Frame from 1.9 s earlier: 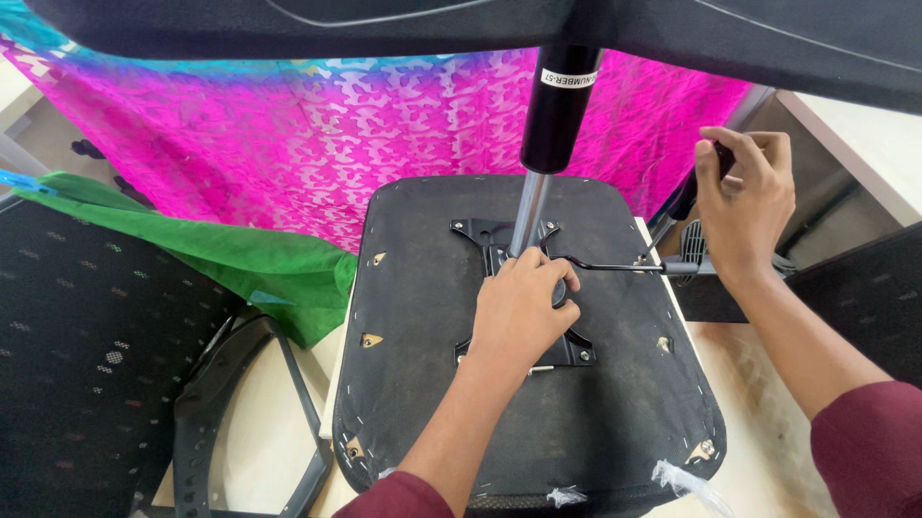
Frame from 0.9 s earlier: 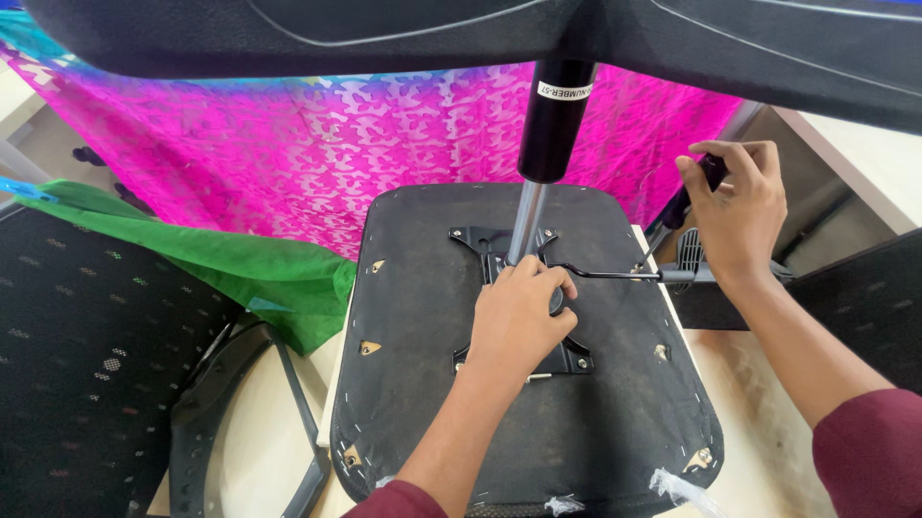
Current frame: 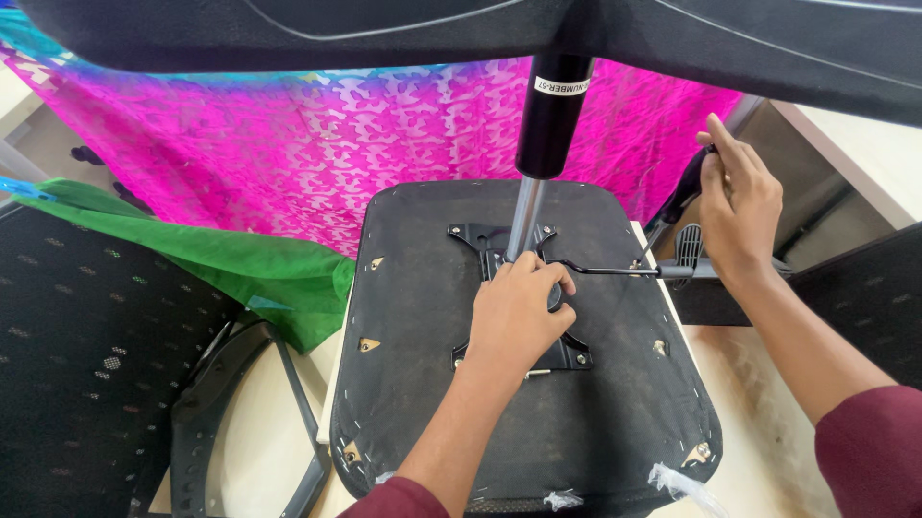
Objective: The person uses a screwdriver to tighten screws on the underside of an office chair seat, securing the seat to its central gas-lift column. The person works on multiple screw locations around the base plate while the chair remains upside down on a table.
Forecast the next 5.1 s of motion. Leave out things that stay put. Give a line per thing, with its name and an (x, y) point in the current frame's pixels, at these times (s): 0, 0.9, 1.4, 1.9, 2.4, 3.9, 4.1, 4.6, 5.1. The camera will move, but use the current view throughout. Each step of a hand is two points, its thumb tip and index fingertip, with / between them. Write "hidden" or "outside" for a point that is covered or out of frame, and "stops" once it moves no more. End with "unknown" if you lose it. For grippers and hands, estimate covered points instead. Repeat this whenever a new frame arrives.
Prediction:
right hand: (706, 152)/(704, 120) (690, 156)/(701, 133) (700, 154)/(702, 121) (687, 157)/(698, 133) (692, 158)/(696, 131) (705, 154)/(702, 123) (694, 149)/(699, 129) (704, 156)/(704, 124) (693, 160)/(705, 141)

